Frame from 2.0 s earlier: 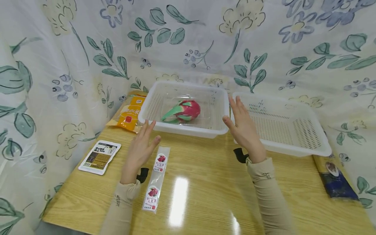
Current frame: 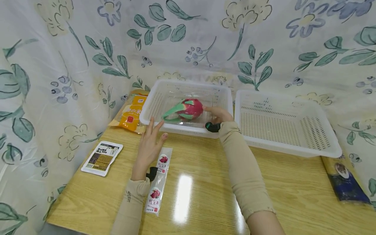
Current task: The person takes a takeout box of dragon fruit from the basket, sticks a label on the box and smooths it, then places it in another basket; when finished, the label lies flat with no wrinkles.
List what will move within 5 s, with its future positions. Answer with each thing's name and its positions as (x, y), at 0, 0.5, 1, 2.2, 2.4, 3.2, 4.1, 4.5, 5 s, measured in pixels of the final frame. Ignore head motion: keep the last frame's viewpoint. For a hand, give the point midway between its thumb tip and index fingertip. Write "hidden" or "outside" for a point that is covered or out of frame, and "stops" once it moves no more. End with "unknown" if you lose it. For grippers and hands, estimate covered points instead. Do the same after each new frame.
clear takeout box of dragon fruit: (188, 110) (188, 108) (188, 105) (234, 140) (230, 154) (221, 177) (216, 179) stops
left hand: (161, 127) (160, 122) (162, 108) (201, 130) (201, 143) (196, 166) (165, 152) (157, 163) (156, 169)
right hand: (203, 108) (205, 107) (208, 102) (265, 140) (262, 156) (243, 177) (243, 180) stops

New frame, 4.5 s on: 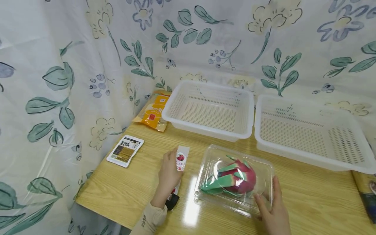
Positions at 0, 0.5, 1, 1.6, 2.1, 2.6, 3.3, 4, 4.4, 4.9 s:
dragon fruit label sticker: (180, 161) (179, 160) (177, 157) (196, 177) (197, 178) (194, 178) (187, 186) (227, 180) (238, 170) (241, 163)
label backing strip: (178, 176) (174, 176) (172, 174) (184, 194) (186, 193) (182, 193) (173, 182) (174, 176) (185, 172) (185, 172)
left hand: (175, 160) (173, 165) (174, 159) (197, 176) (199, 178) (195, 172) (171, 155) (176, 154) (201, 149) (233, 166)
right hand: (264, 186) (263, 185) (250, 174) (197, 165) (202, 163) (196, 165) (189, 180) (230, 170) (239, 158) (242, 151)

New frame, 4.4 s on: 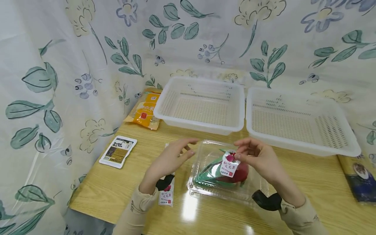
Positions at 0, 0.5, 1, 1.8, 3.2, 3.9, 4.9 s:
dragon fruit label sticker: (230, 164) (233, 156) (236, 163) (236, 168) (231, 165) (232, 165) (235, 168)
left hand: (193, 145) (225, 160) (228, 164) (225, 168) (230, 184) (220, 166) (208, 159)
right hand: (230, 152) (233, 145) (230, 154) (226, 154) (227, 176) (246, 165) (259, 173)

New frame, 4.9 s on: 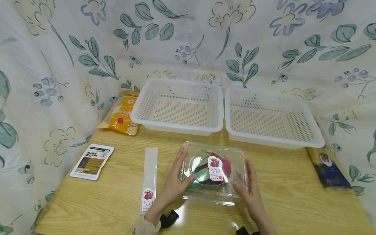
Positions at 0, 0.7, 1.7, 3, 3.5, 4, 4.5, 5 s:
clear takeout box of dragon fruit: (214, 172) (243, 163) (276, 122) (264, 112) (264, 115) (264, 120) stops
dragon fruit label sticker: (216, 168) (245, 158) (279, 113) (264, 104) (266, 107) (266, 113) stops
left hand: (189, 162) (212, 150) (238, 120) (238, 128) (239, 129) (240, 129) (238, 129) (237, 131)
right hand: (238, 171) (275, 161) (311, 116) (283, 104) (283, 110) (283, 116) (283, 115) (274, 113)

